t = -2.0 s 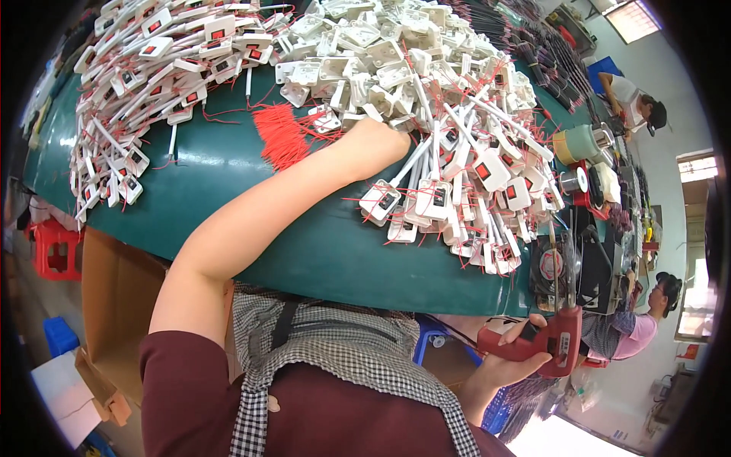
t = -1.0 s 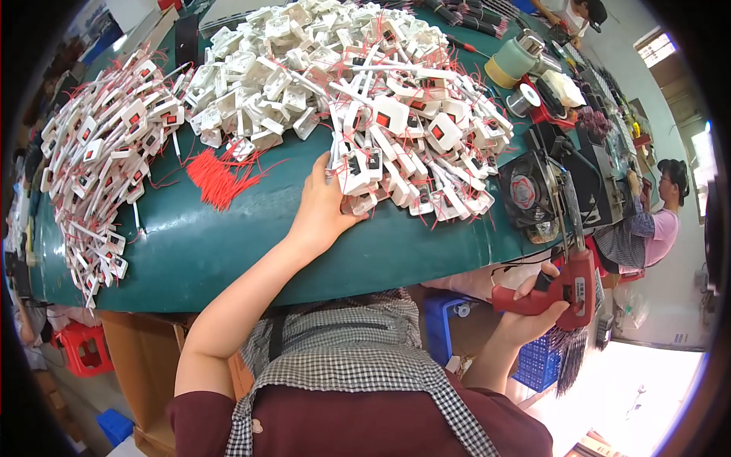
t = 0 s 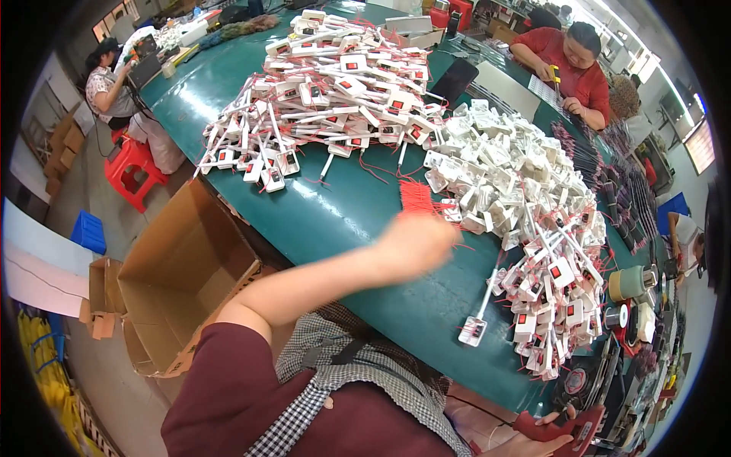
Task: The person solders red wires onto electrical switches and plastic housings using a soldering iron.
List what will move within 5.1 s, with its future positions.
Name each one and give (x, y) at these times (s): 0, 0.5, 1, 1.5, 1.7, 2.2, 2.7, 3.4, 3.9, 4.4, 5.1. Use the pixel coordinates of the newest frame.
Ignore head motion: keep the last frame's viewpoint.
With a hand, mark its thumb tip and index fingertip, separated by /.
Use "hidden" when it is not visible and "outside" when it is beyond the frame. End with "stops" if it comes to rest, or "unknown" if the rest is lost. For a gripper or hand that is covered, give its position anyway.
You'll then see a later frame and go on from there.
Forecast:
red soldering gun: (580, 427) (580, 418) (576, 416) (574, 415) (572, 412) (571, 408) (571, 406) (572, 404) (569, 403) (566, 401) (569, 396)
bunch of white switch housings: hidden hidden hidden hidden hidden hidden hidden hidden hidden (374, 133) (363, 242)
left hand: (436, 244)/(442, 232) (337, 69)/(341, 56) (337, 77)/(357, 58) (366, 88)/(379, 70) (364, 90)/(376, 75) (365, 103)/(387, 81) (368, 100)/(392, 83) (365, 100)/(383, 84) (373, 111)/(397, 98) (379, 118)/(405, 102) (350, 218)/(366, 221)
right hand: (565, 421)/(585, 414) (550, 408)/(573, 417) (561, 418)/(576, 407) (567, 425)/(571, 405) (567, 423)/(567, 402) (566, 419)/(565, 399) (565, 417)/(565, 397) (563, 418)/(563, 395) (559, 416)/(562, 395) (558, 414)/(562, 396) (562, 409)/(568, 391)

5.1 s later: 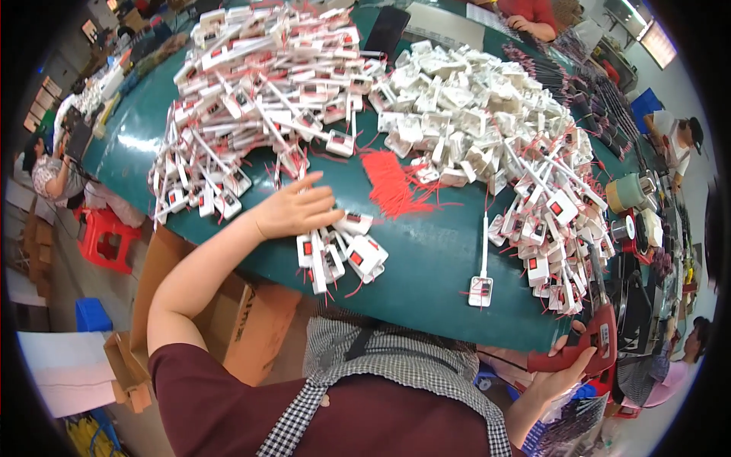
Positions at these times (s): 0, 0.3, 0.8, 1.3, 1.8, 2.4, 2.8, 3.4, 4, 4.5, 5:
red soldering gun: (598, 330) (601, 333) (592, 328) (572, 297) (544, 289) (554, 299) (556, 303) (553, 303) (548, 298) (537, 289) (531, 281)
bunch of white switch housings: (337, 249) (310, 242) stops
white switch housing with stem: (363, 254) (361, 242) (361, 242) (361, 242) (361, 242) (385, 258) (385, 256) (384, 249) stops
white switch housing with stem: (354, 223) (343, 201) (343, 201) (354, 183) (351, 198) (348, 216) (348, 216) (337, 209) (335, 224) stops
left hand: (320, 215)/(337, 213) (310, 193)/(341, 174) (297, 218)/(285, 191) (353, 190)/(348, 164) (358, 250)/(383, 216) (375, 254)/(386, 252) (367, 258)/(388, 246) (348, 250)/(359, 244) (346, 269)/(356, 261) (359, 262)/(365, 251) (357, 264)/(364, 259)
right hand: (594, 346)/(596, 324) (597, 352)/(593, 322) (586, 354)/(578, 312) (570, 333)/(556, 296) (543, 322)/(527, 287) (552, 331)/(535, 297) (554, 335)/(539, 300) (552, 333)/(534, 302) (547, 329)/(529, 298) (537, 321)/(520, 289) (531, 314)/(514, 281)

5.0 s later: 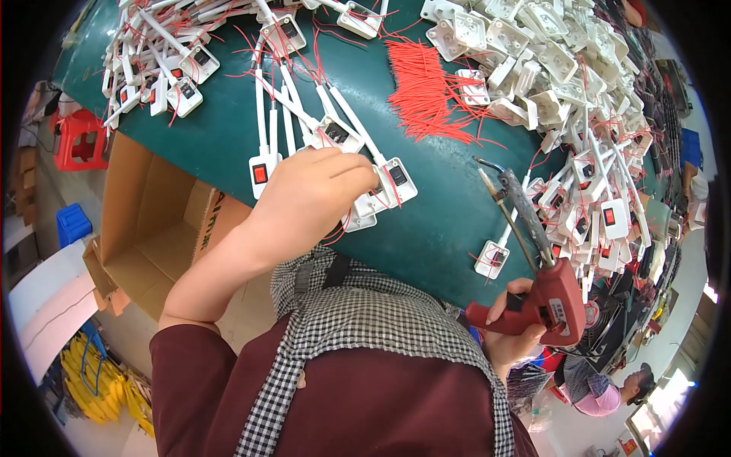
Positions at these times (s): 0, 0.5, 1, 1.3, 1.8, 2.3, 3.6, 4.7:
red soldering gun: (554, 288) (537, 279) (522, 278) (510, 266) (502, 264) (502, 261) (513, 259) (549, 303)
left hand: (352, 194)/(364, 190) (355, 186)/(363, 177) (358, 196)/(358, 183) (357, 200)/(358, 184) (354, 192)/(358, 182) (357, 194)/(358, 182) (357, 199)/(357, 184) (425, 114)/(425, 110)
right hand: (542, 334)/(533, 269) (531, 334)/(497, 271) (515, 314)/(487, 286) (516, 305)/(484, 260) (508, 306)/(474, 264) (509, 304)/(477, 261) (524, 305)/(491, 248) (545, 342)/(535, 288)

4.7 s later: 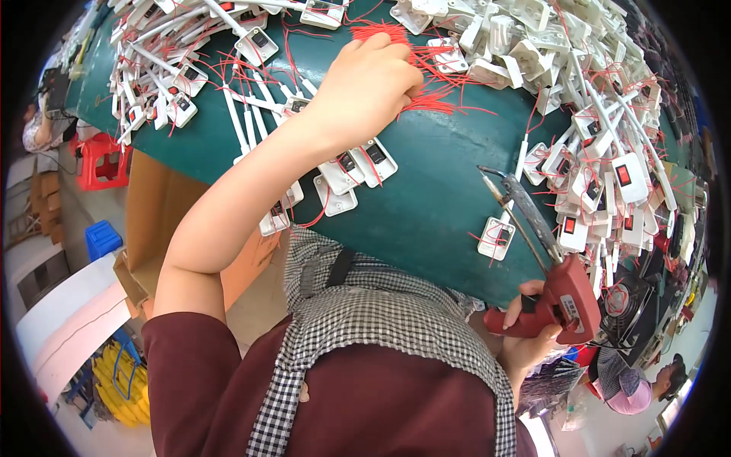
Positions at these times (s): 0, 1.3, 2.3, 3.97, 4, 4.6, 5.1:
red soldering gun: (565, 286) (505, 246) (506, 243) (535, 256) (539, 259) (570, 415) (581, 413)
left hand: (404, 91)/(403, 87) (340, 178)/(339, 170) (340, 174)/(340, 165) (336, 174)/(332, 168) (335, 172)/(331, 167) (294, 134)/(299, 123) (321, 165)/(323, 154)
right hand: (559, 331)/(550, 270) (505, 300)/(482, 238) (509, 303)/(480, 239) (533, 307)/(511, 246) (535, 312)/(515, 249) (558, 428)/(574, 397) (574, 421)/(589, 402)

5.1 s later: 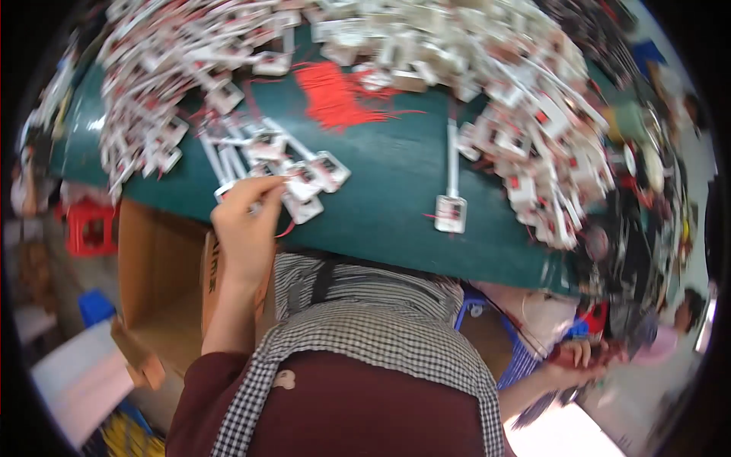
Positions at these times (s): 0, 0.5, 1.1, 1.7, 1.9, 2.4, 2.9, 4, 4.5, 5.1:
red soldering gun: (605, 356) (473, 226) (436, 215) (436, 213) (440, 213) (436, 212) (439, 214) (512, 219) (567, 250) (536, 219)
white switch housing with stem: (303, 179) (303, 179) (303, 179) (303, 179) (303, 179) (303, 179) (303, 179) (298, 188) (415, 221) (412, 222)
white switch housing with stem: (329, 171) (329, 171) (329, 171) (329, 171) (329, 171) (329, 171) (329, 171) (329, 171) (329, 171) (325, 186)
left hand: (278, 188)/(277, 179) (293, 193)/(289, 187) (297, 199)/(294, 189) (299, 201)/(294, 189) (297, 198)/(294, 190) (298, 200)/(293, 188) (297, 199)/(292, 189) (304, 213)/(298, 153) (412, 245)/(427, 211) (311, 207)/(316, 197)
right hand: (602, 366)/(609, 343) (474, 272)/(454, 224) (439, 251)/(417, 232) (441, 243)/(420, 226) (448, 247)/(423, 225) (445, 250)/(418, 227) (443, 243)/(422, 225) (514, 257)/(494, 218) (566, 287)/(550, 241) (541, 255)/(519, 212)

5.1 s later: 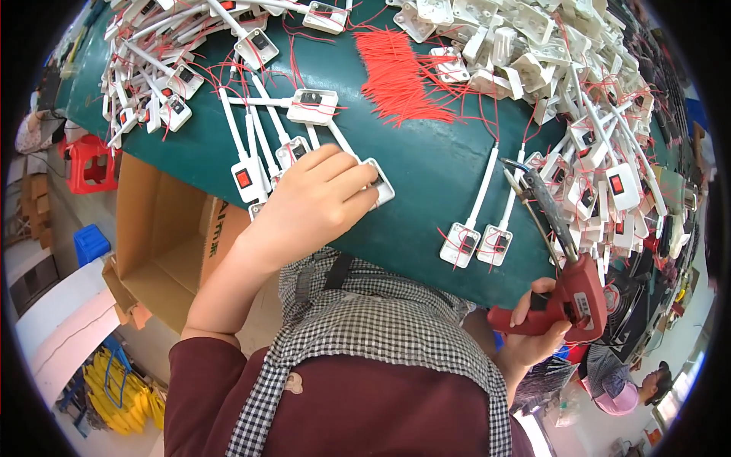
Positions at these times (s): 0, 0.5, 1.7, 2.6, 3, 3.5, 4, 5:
red soldering gun: (577, 286) (538, 274) (507, 284) (507, 285) (534, 276) (554, 281) (547, 284) (503, 291)
left hand: (356, 201)/(365, 192) (364, 189)/(372, 180) (353, 197)/(355, 193) (358, 202)/(360, 196) (366, 186)/(366, 173) (406, 110)/(403, 103) (393, 151)/(392, 141) (366, 205)/(365, 199)
right hand: (570, 327)/(562, 268) (535, 324)/(502, 270) (498, 335)/(491, 267) (494, 334)/(490, 267) (522, 322)/(509, 263) (545, 322)/(530, 268) (539, 327)/(521, 272) (487, 336)/(487, 272)

